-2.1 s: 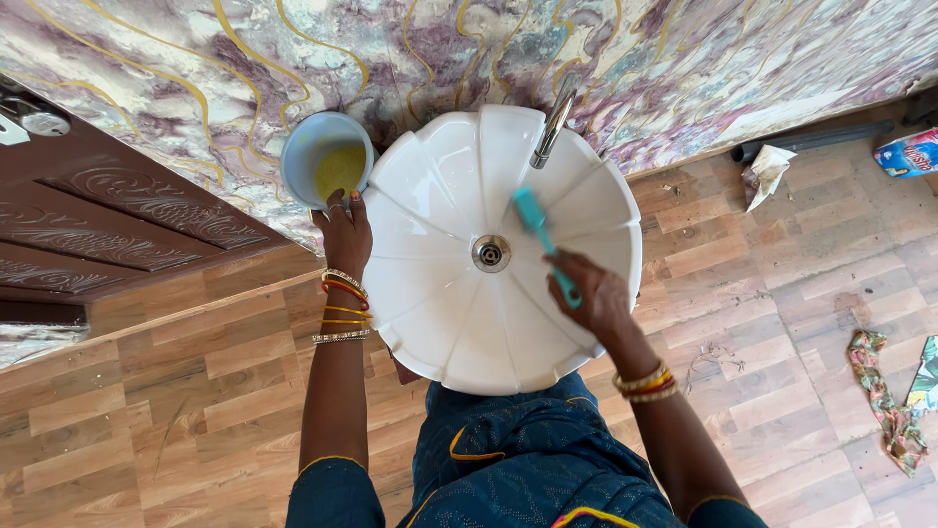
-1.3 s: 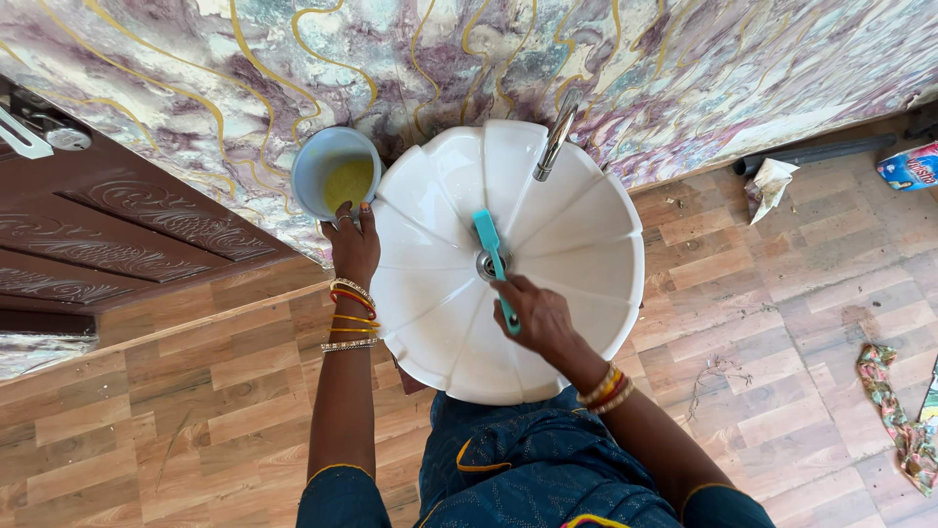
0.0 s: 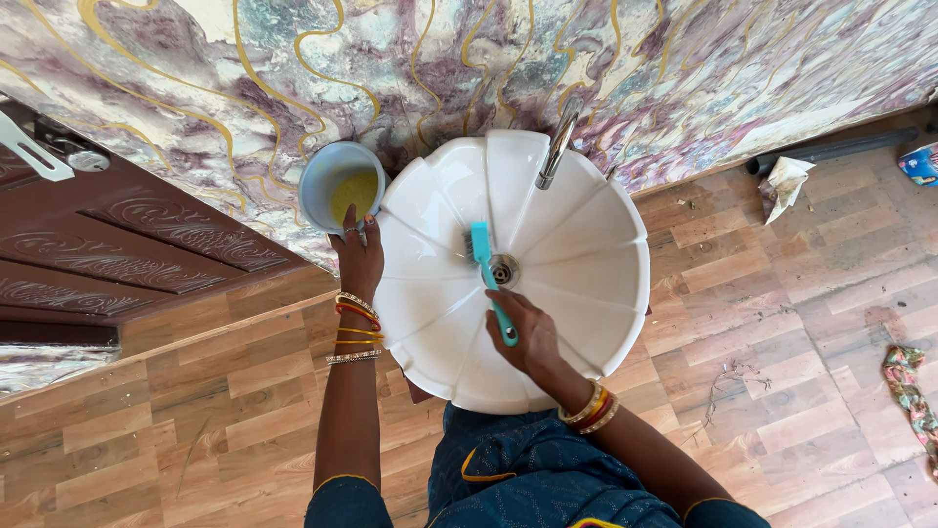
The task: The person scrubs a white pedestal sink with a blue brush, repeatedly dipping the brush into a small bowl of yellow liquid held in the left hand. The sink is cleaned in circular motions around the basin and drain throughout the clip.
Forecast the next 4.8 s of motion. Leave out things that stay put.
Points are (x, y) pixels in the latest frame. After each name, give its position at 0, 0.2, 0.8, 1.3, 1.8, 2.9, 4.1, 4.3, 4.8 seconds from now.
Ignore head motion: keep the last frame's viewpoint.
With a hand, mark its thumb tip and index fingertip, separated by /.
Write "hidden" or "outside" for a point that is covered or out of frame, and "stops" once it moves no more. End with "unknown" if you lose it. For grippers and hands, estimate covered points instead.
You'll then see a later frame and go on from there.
turquoise scrub brush: (491, 282) (439, 263) (483, 291) (493, 304) (507, 320) (549, 359) (594, 297) (584, 281) (551, 287)
right hand: (485, 306)/(485, 284) (448, 303)/(446, 280) (482, 321)/(478, 299) (492, 337)/(488, 313) (510, 357)/(505, 336) (541, 389)/(540, 372) (588, 327)/(585, 310) (590, 320)/(588, 302) (563, 313)/(557, 295)

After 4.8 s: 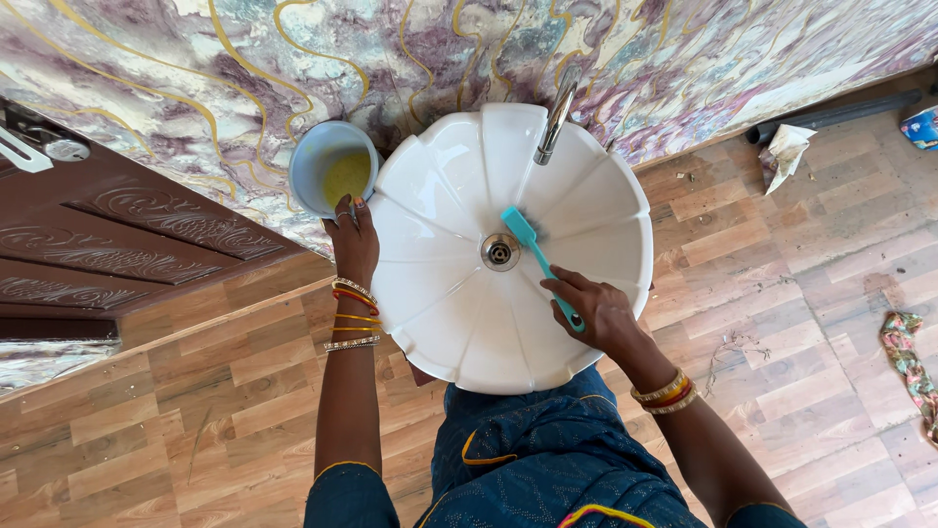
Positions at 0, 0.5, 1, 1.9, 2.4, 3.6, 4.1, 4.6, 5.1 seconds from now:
turquoise scrub brush: (545, 267) (526, 267) (497, 205) (466, 202) (445, 216) (461, 299) (467, 363) (486, 377) (545, 358)
right hand: (558, 294)/(552, 276) (530, 296)/(527, 277) (504, 257)/(497, 233) (474, 251)/(471, 227) (454, 262)/(452, 237) (473, 336)/(467, 310) (483, 388)/(477, 365) (485, 396)/(490, 377) (541, 380)/(543, 367)

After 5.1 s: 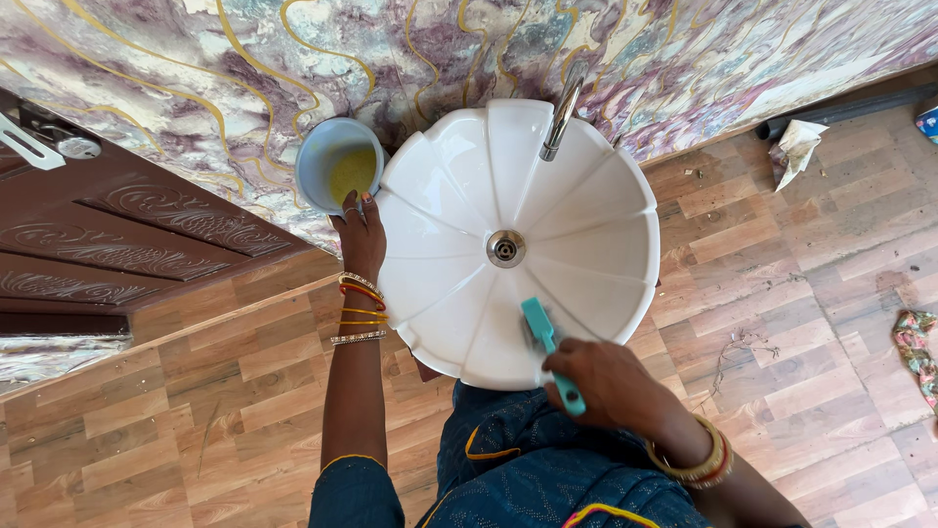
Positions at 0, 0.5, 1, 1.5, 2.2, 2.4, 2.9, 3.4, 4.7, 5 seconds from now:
turquoise scrub brush: (553, 353) (615, 278) (599, 260) (560, 253) (563, 213) (531, 260) (531, 247) (504, 197) (496, 247) (488, 237)
right hand: (548, 376)/(550, 362) (606, 322)/(602, 306) (611, 295)/(602, 273) (574, 275)/(567, 259) (559, 251)/(557, 231) (535, 289)/(532, 270) (532, 279)/(528, 261) (508, 248)/(505, 223) (498, 279)/(495, 254) (488, 269)/(487, 244)

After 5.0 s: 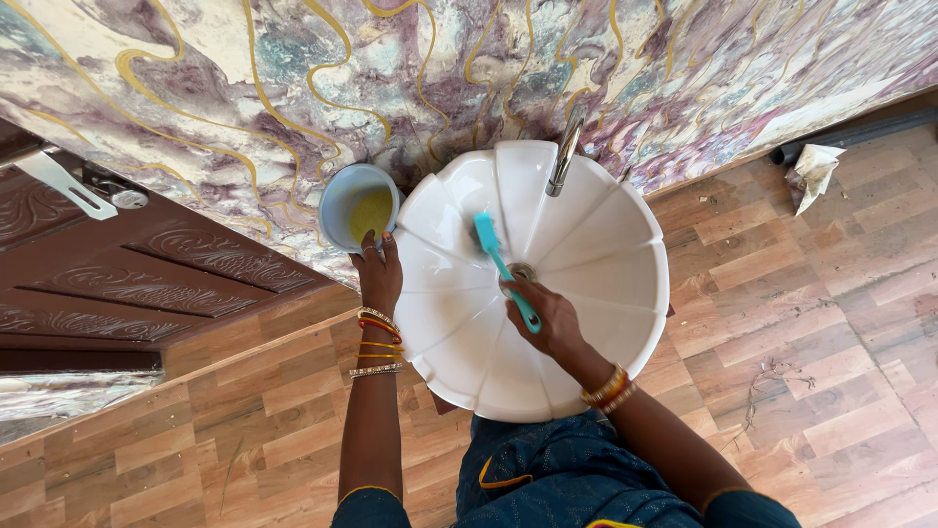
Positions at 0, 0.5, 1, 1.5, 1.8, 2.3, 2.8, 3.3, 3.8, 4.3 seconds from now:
turquoise scrub brush: (504, 271) (501, 298) (503, 317) (494, 325) (525, 341) (518, 324) (541, 319) (545, 315) (659, 310) (670, 294)
right hand: (506, 302)/(504, 278) (496, 331)/(495, 309) (495, 345)/(489, 322) (496, 363)/(492, 340) (519, 374)/(515, 353) (493, 373)/(507, 357) (538, 352)/(539, 334) (551, 347)/(551, 320) (690, 298)/(691, 291) (706, 271)/(697, 267)

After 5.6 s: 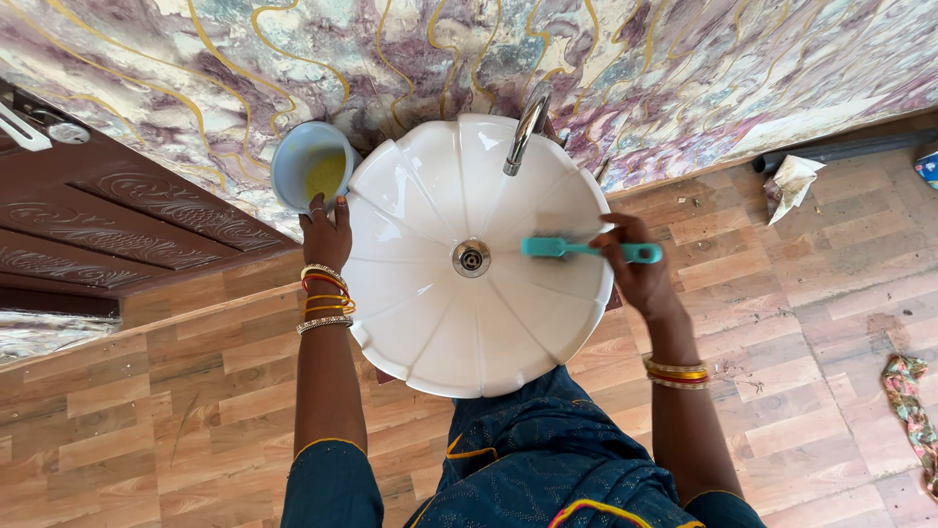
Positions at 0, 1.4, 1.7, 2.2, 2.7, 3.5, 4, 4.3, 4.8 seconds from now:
turquoise scrub brush: (591, 251) (510, 197) (493, 215) (475, 204) (473, 200) (469, 199) (461, 219) (461, 199) (462, 197)
left hand: (342, 200)/(318, 194) (348, 200)/(319, 194) (351, 200)/(321, 196) (356, 202)/(326, 198) stops
right hand: (596, 244)/(594, 223) (510, 220)/(508, 209) (499, 236)/(494, 224) (478, 246)/(469, 234) (473, 231)/(470, 218) (465, 240)/(466, 220) (464, 251)/(462, 232) (465, 239)/(461, 222) (462, 230)/(460, 214)

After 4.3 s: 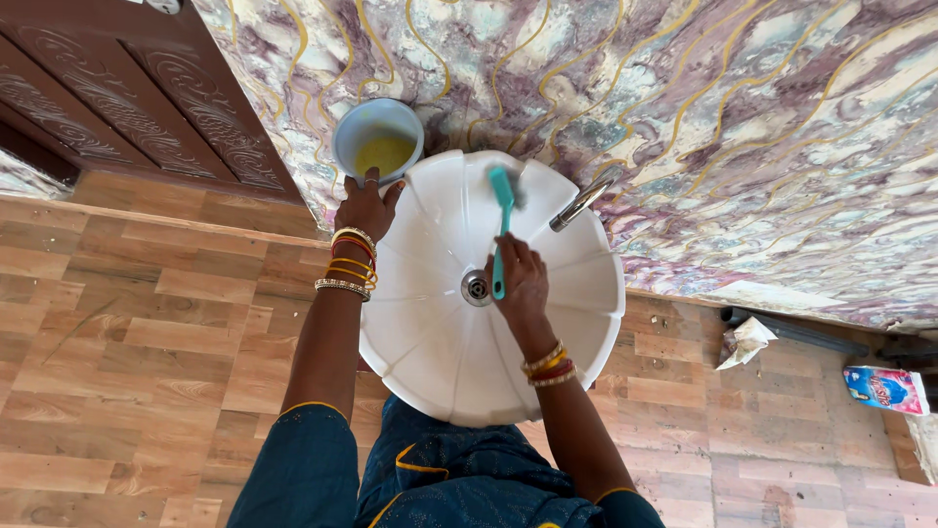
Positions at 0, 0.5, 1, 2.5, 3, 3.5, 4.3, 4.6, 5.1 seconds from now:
turquoise scrub brush: (503, 230) (504, 228) (495, 224) (507, 296) (489, 301) (495, 301) (489, 253) (493, 239) (491, 239)
right hand: (488, 267)/(493, 250) (489, 258)/(495, 242) (488, 251)/(491, 237) (522, 329)/(533, 315) (494, 332)/(500, 308) (493, 316)/(499, 284) (494, 283)/(496, 252) (492, 279)/(498, 249) (491, 274)/(497, 243)

